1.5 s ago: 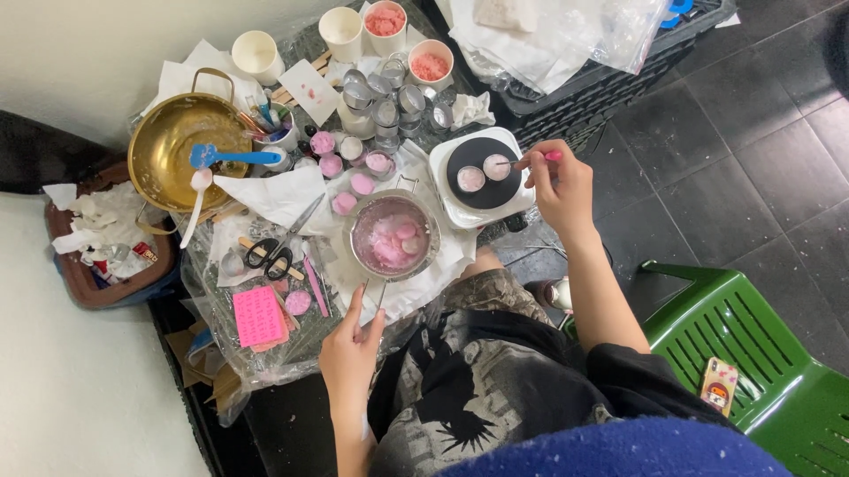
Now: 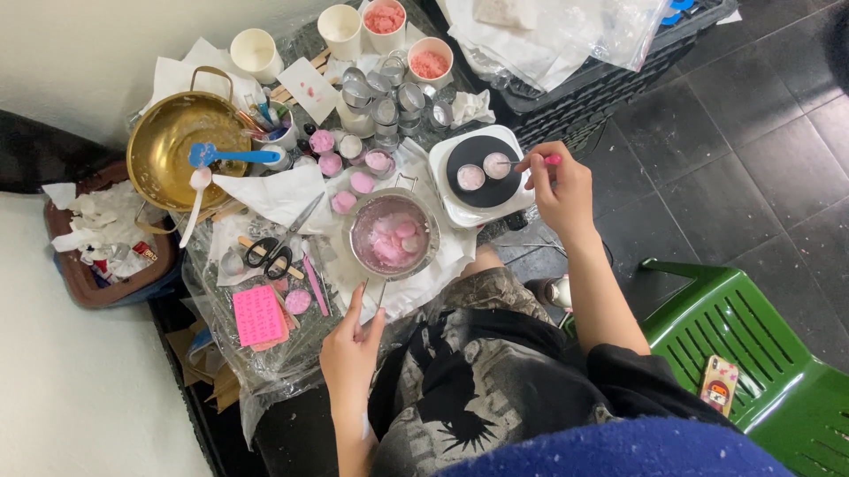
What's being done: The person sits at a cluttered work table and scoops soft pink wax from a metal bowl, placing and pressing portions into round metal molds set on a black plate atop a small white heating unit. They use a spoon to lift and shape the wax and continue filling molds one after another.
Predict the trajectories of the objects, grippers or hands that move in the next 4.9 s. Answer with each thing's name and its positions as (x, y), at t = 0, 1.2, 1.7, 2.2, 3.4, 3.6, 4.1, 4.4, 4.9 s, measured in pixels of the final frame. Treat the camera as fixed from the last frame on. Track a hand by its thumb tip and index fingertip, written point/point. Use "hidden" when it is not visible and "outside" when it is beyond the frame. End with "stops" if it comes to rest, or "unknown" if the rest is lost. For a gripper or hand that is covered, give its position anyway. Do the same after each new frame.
pink-handled metal pick: (536, 162) (510, 170) (511, 173) (505, 175) (512, 167) (510, 167) (541, 153) stops
right hand: (534, 155)/(529, 157) (509, 164)/(506, 168) (509, 166)/(506, 169) (505, 170)/(503, 172) (511, 161)/(507, 165) (509, 160)/(505, 163) (542, 145)/(536, 150) stops

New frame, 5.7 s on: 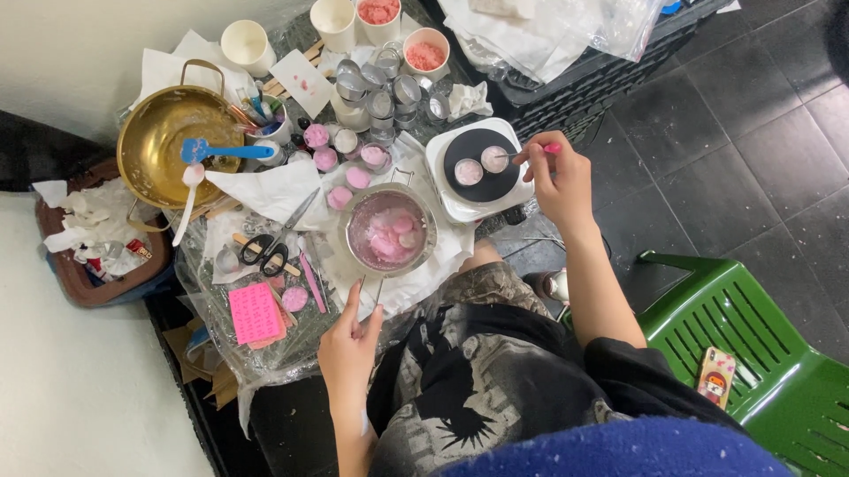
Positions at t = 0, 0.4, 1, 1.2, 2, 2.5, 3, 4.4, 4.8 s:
pink-handled metal pick: (533, 152) (533, 152) (532, 152) (532, 152) (530, 150) (544, 151) (540, 153) (539, 150) (502, 187)
right hand: (533, 145)/(529, 149) (533, 144)/(527, 149) (532, 145)/(528, 149) (531, 145)/(527, 149) (529, 141)/(526, 147) (546, 142)/(541, 146) (540, 144)/(535, 148) (541, 140)/(535, 144) (501, 184)/(495, 181)

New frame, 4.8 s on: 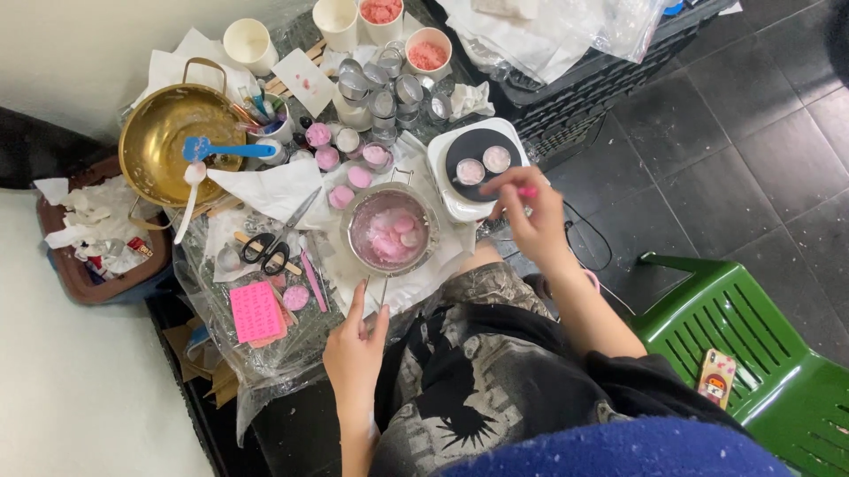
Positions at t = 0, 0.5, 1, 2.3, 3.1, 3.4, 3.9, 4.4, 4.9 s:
pink-handled metal pick: (507, 188) (447, 207) (457, 234) (470, 227) (481, 224) (483, 225) (470, 248) (466, 243) (411, 275)
left hand: (386, 310)/(362, 281) (376, 313)/(353, 289) (415, 289)/(340, 262) (397, 291)/(368, 266) (397, 291)/(369, 266) (398, 291)/(369, 266) (397, 291)/(368, 266) (398, 294)/(368, 270) (377, 293)/(369, 277)
right hand: (505, 186)/(499, 182) (462, 204)/(451, 207) (457, 229)/(451, 226) (469, 220)/(467, 222) (482, 220)/(476, 219) (480, 223)/(473, 220) (468, 250)/(461, 243) (463, 249)/(453, 240) (410, 281)/(390, 261)

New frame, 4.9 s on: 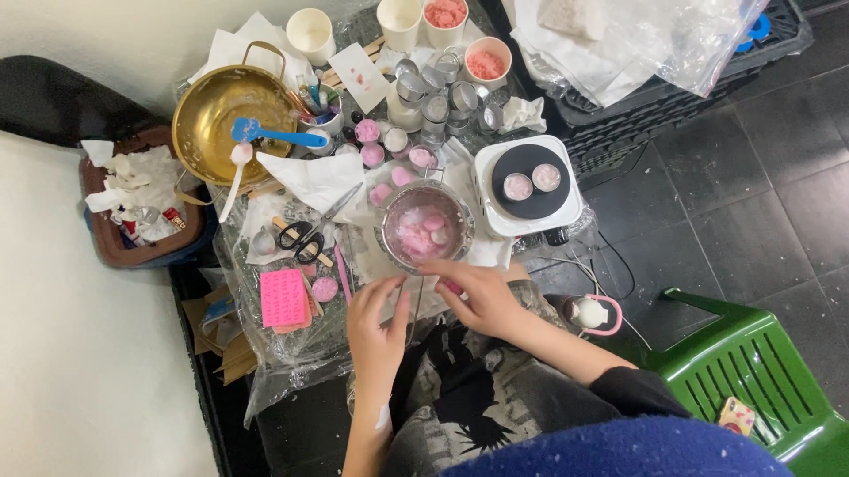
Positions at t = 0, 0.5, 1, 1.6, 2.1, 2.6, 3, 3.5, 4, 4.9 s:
pink-handled metal pick: (442, 281) (364, 288) stops
long white plastic spoon: (235, 180) (235, 180) (235, 180) (235, 180) (268, 227) (522, 228) (643, 203) (626, 183) (626, 179) (632, 173)
left hand: (407, 295)/(401, 278) (354, 287)/(359, 276) (349, 267)/(354, 261) (267, 227)/(204, 230) (283, 253)/(278, 242) (487, 329)/(458, 283) (430, 296)/(383, 261) stops
right hand: (441, 287)/(425, 265) (387, 315)/(358, 289) (373, 313)/(351, 283) (394, 301)/(375, 282) (388, 279)/(370, 256) (540, 239)/(528, 233) (660, 198)/(648, 197) (628, 171)/(626, 178) (625, 168)/(623, 174) (638, 155)/(632, 168)

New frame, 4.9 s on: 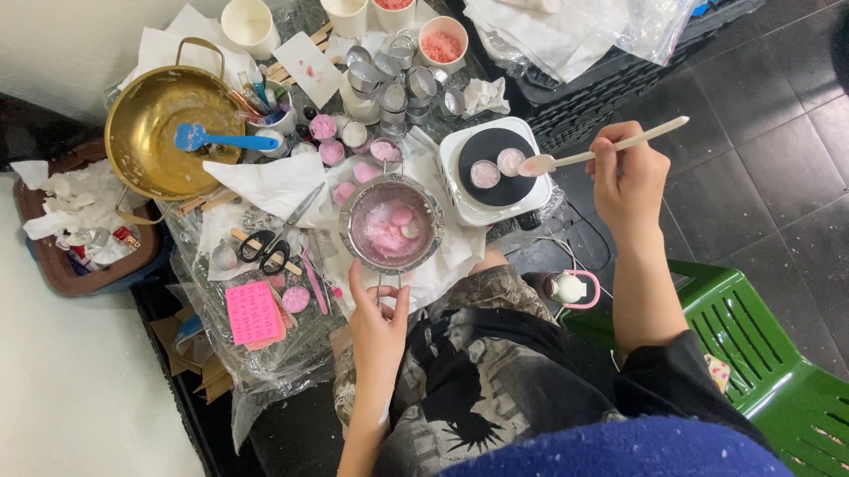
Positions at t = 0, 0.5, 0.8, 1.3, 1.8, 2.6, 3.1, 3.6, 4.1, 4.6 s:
long white plastic spoon: (601, 150) (593, 144) (595, 141) (585, 146) (587, 146) (571, 130) (548, 118) (549, 112) (557, 109) (557, 111)
right hand: (606, 131)/(600, 145) (591, 131)/(591, 139) (593, 124)/(590, 135) (590, 132)/(581, 141) (594, 128)/(585, 138) (575, 109)/(570, 120) (541, 102)/(549, 104) (535, 100)/(543, 103) (541, 97)/(544, 102) (544, 90)/(550, 99)

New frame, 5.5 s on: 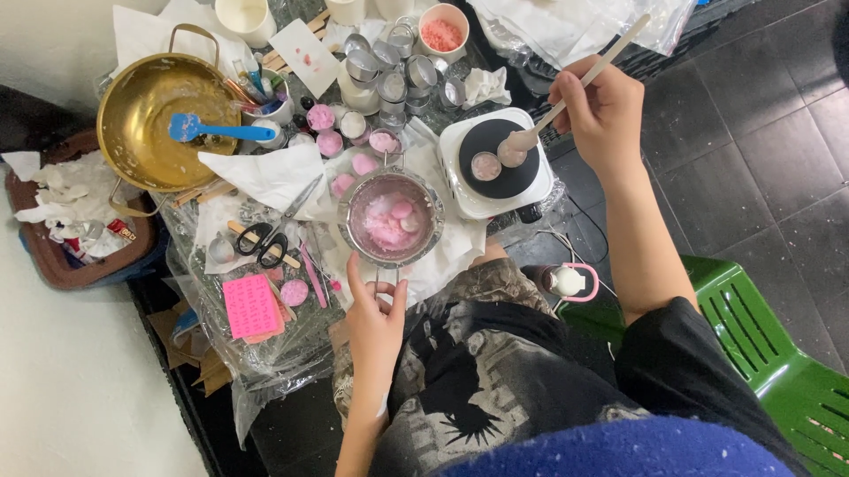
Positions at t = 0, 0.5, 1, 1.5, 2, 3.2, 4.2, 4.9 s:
long white plastic spoon: (576, 90) (584, 91) (585, 99) (586, 102) (596, 100) (599, 105) (405, 267) (291, 235)
left hand: (403, 284)/(352, 253) (403, 284)/(352, 253) (403, 283)/(352, 253) (402, 284)/(352, 252) (402, 284)/(352, 252) (401, 284)/(351, 252) (371, 300)/(353, 280) (322, 288)/(331, 288)
right hand: (565, 74)/(559, 87) (593, 78)/(558, 89) (583, 91)/(561, 104) (579, 98)/(558, 108) (593, 95)/(569, 106) (592, 95)/(573, 104) (412, 296)/(393, 282) (395, 275)/(372, 257)

